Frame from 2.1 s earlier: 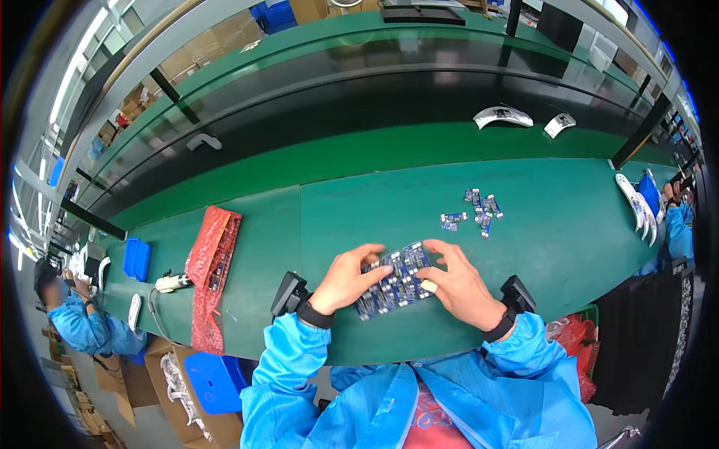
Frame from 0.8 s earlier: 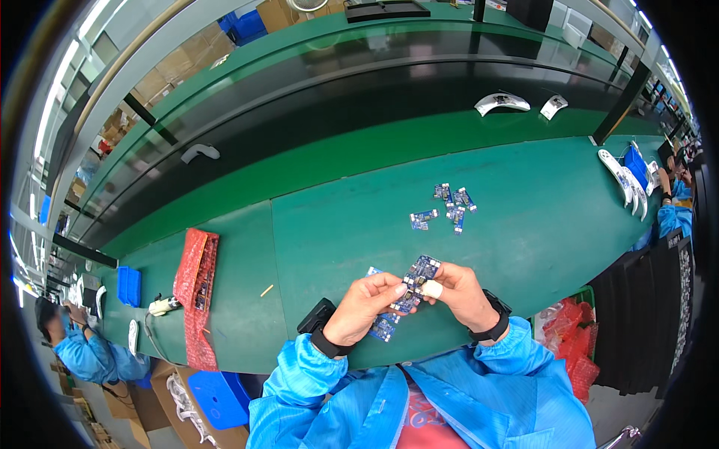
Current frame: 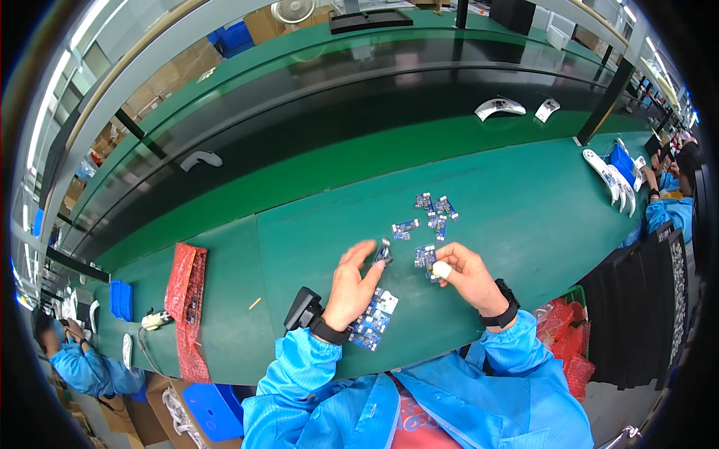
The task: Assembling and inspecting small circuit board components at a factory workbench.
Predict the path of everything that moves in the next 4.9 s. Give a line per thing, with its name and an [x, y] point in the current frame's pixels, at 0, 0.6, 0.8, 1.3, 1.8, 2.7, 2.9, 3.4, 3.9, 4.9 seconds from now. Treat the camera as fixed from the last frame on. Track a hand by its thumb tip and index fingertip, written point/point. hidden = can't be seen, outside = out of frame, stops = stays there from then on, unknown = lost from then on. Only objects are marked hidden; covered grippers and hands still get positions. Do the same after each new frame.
small blue circuit board: [426, 259] [419, 297] [425, 302] [418, 279] [346, 230] stops
small blue circuit board: hidden hidden hidden hidden hidden hidden hidden [387, 306] [405, 319] [353, 267]
left hand: [376, 257]/[372, 240] [413, 287]/[420, 290] [416, 293]/[424, 298] [411, 269]/[415, 271] [343, 246]/[335, 234] [368, 302]/[372, 296] [370, 298]/[373, 296] [375, 299]/[376, 290] [396, 308]/[404, 309] [410, 305]/[415, 307]
right hand: [436, 265]/[431, 256] [429, 289]/[429, 292] [430, 292]/[430, 297] [500, 294]/[498, 294] [460, 312]/[465, 301] [398, 303]/[391, 276] [402, 297]/[394, 275] [409, 312]/[398, 284] [419, 296]/[417, 298] [425, 300]/[424, 308]

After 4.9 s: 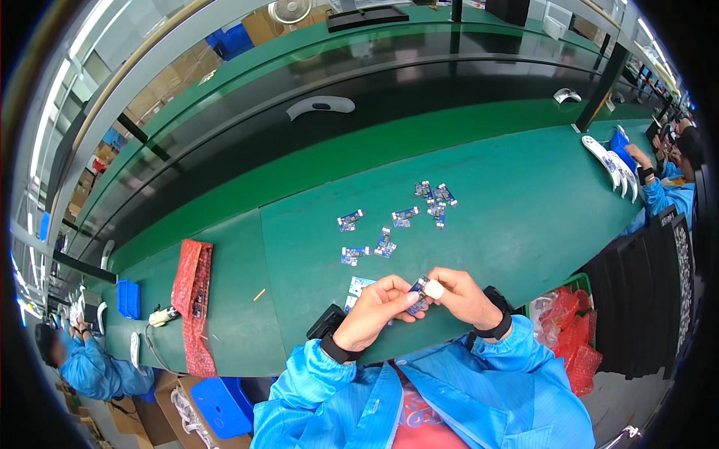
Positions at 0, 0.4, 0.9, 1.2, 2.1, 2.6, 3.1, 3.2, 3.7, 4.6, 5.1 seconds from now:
small blue circuit board: [419, 296] [448, 317] [457, 306] [457, 279] [491, 179] [491, 260] [417, 325] [403, 327] [375, 322] [391, 321] [398, 322]
curved white plastic housing: [320, 104] [320, 104] [320, 104] [320, 104] [371, 100] [440, 244] [407, 322] [399, 322] [379, 317] [390, 317] [395, 320]
left hand: [411, 291]/[416, 294] [430, 301]/[439, 308] [434, 295]/[439, 292] [419, 262]/[417, 254] [344, 101]/[354, 104] [368, 266]/[383, 251] [381, 320]/[398, 294] [378, 322]/[395, 297] [371, 320]/[389, 296] [391, 322]/[394, 304] [388, 320]/[395, 305]
right hand: [425, 287]/[425, 294] [488, 300]/[483, 298] [492, 306]/[498, 290] [445, 285]/[445, 274] [480, 244]/[482, 236] [456, 279]/[458, 267] [434, 318]/[429, 307] [427, 322]/[419, 312] [414, 323]/[402, 311] [417, 326]/[406, 313] [423, 313]/[416, 301]

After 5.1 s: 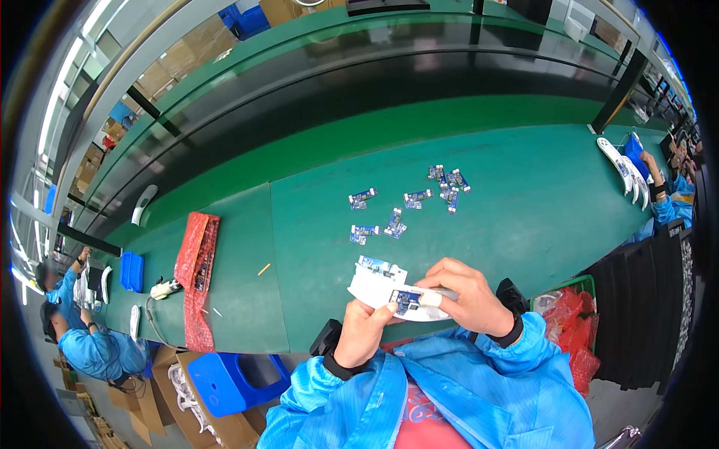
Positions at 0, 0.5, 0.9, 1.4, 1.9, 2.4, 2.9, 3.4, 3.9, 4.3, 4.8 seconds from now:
partial blue circuit board panel: [380, 272] [380, 272] [374, 280] [379, 283] [401, 297] [391, 306] [391, 306] [391, 306] [391, 306] [391, 306] [385, 302]
small blue circuit board: [407, 300] [285, 154] [297, 128] [311, 122] stops
small blue circuit board: hidden hidden hidden hidden hidden [421, 282] [418, 264] [437, 222] stops
small blue circuit board: hidden hidden hidden hidden hidden [399, 293] [405, 289] [390, 276] [389, 283] [319, 255] [317, 257]
curved white plastic housing: [402, 299] [297, 154] [308, 125] [384, 101] stops
left hand: [393, 303]/[401, 288] [277, 170]/[289, 161] [288, 136]/[300, 143] [366, 282]/[368, 273] [390, 286]/[390, 277] [384, 286]/[387, 283] [396, 286]/[403, 283] [386, 272]/[390, 270] [377, 275]/[384, 275] [312, 256]/[309, 247] [381, 302]/[379, 290]
right hand: [429, 298]/[423, 285] [416, 265]/[412, 245] [401, 283]/[390, 271] [398, 283]/[398, 263] [413, 284]/[408, 262] [414, 295]/[407, 264] [419, 276]/[415, 274] [440, 229]/[444, 219] [443, 277]/[445, 278] [545, 302]/[554, 301] [407, 304]/[402, 294]

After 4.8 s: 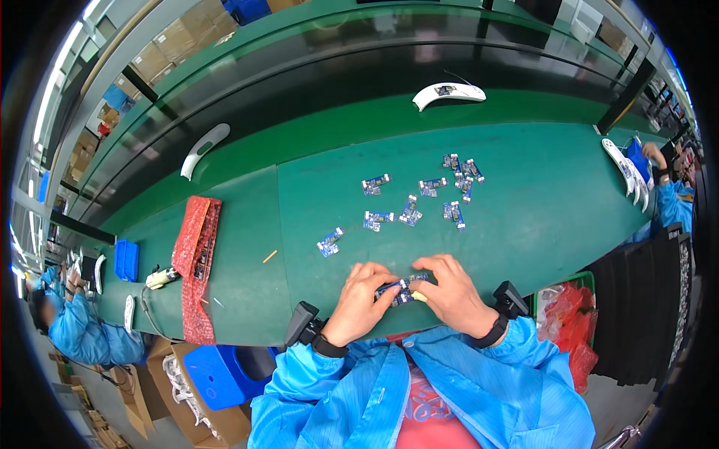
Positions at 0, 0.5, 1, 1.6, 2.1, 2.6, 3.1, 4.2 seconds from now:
partial blue circuit board panel: [402, 290] [423, 286] hidden hidden hidden hidden hidden hidden
small blue circuit board: hidden [430, 271] [448, 262] [461, 255] stops
small blue circuit board: hidden [416, 300] [408, 286] [428, 308] [433, 286] [409, 296] [437, 236] [422, 263]
curved white plastic housing: [204, 148] [204, 148] [204, 148] [204, 148] [204, 148] [204, 148] [273, 112] [268, 401]
left hand: [394, 290]/[392, 277] [410, 285]/[418, 284] [404, 277]/[407, 272] [423, 295]/[430, 296] [432, 280]/[439, 270] [405, 280]/[408, 259] [267, 110]/[291, 124] [367, 265]/[396, 248]
right hand: [422, 292]/[417, 281] [431, 276]/[425, 278] [450, 264]/[456, 265] [435, 296]/[438, 296] [573, 313]/[578, 303] [427, 291]/[421, 282] [449, 237]/[445, 230] [434, 267]/[428, 259]

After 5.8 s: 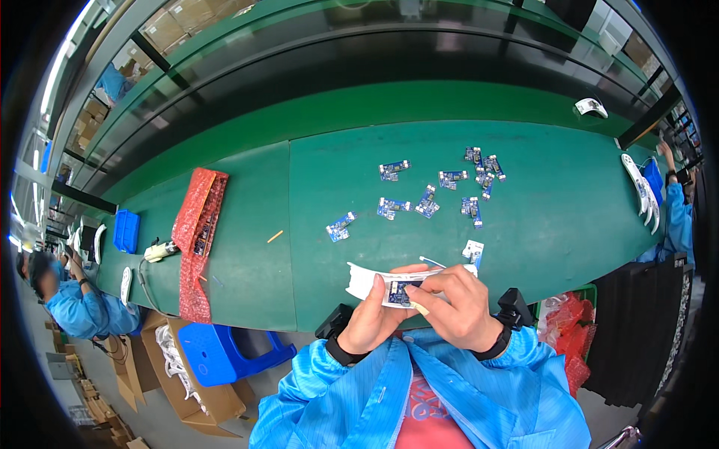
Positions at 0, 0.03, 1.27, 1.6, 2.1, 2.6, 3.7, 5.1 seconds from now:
small blue circuit board: [402, 292] [402, 292] [414, 288] [416, 288] [340, 134] [347, 78] hidden hidden
curved white plastic housing: [404, 286] [404, 286] [418, 304] [434, 301] [386, 81] [346, 69] [96, 173] [96, 173]
red bubble wrap bag: [198, 240] [198, 240] [198, 240] [198, 240] [198, 240] [198, 240] [194, 225] [209, 172]
full blue circuit board panel: hidden hidden hidden hidden hidden hidden [205, 235] [213, 206]
left hand: [376, 272]/[423, 266] [376, 271]/[423, 265] [403, 293]/[415, 275] [403, 289]/[419, 274] [326, 136]/[343, 129] [324, 81]/[338, 82] [184, 240]/[177, 224] [206, 216]/[200, 218]
right hand: [425, 304]/[414, 289] [425, 304]/[414, 289] [430, 301]/[424, 288] [442, 283]/[443, 266] [479, 220]/[483, 197] [476, 229]/[471, 222] [233, 225]/[196, 193] [205, 152]/[205, 141]

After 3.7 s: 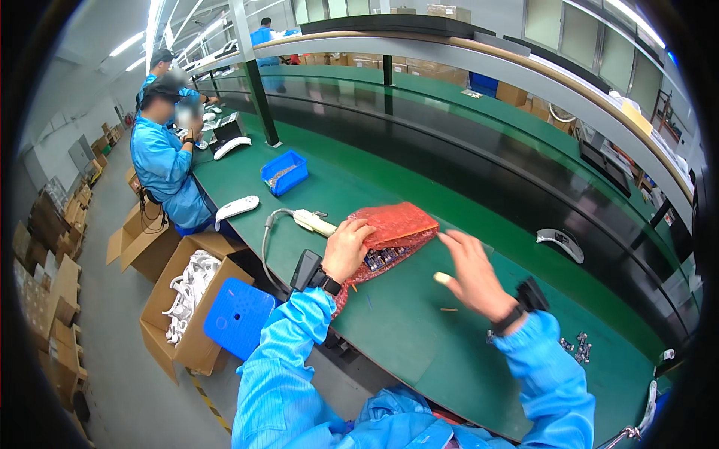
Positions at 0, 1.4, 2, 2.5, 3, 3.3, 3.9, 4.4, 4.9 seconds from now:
red bubble wrap bag: [380, 241] [413, 214] [418, 218] [374, 255] [359, 261] [370, 272] stops
full blue circuit board panel: [385, 258] [396, 240] [370, 238] [325, 249] [311, 236] [317, 252] [433, 315] [430, 317] [449, 328]
full blue circuit board panel: hidden hidden hidden hidden [333, 239] [340, 254] [462, 327] [533, 376] [534, 434]
left hand: [361, 243]/[370, 229] [379, 239]/[368, 235] [339, 237]/[341, 231] [293, 267]/[296, 259] [281, 252]/[293, 246] [297, 274]/[310, 264] [393, 327]/[404, 314] [411, 317]/[411, 302] [543, 413]/[546, 418]
right hand: [440, 279]/[443, 237] [431, 201]/[432, 192] [458, 189]/[452, 186] [393, 235]/[388, 234] [389, 255]/[400, 239] [363, 301]/[350, 282] [464, 330]/[451, 322] [536, 392]/[537, 380] outside

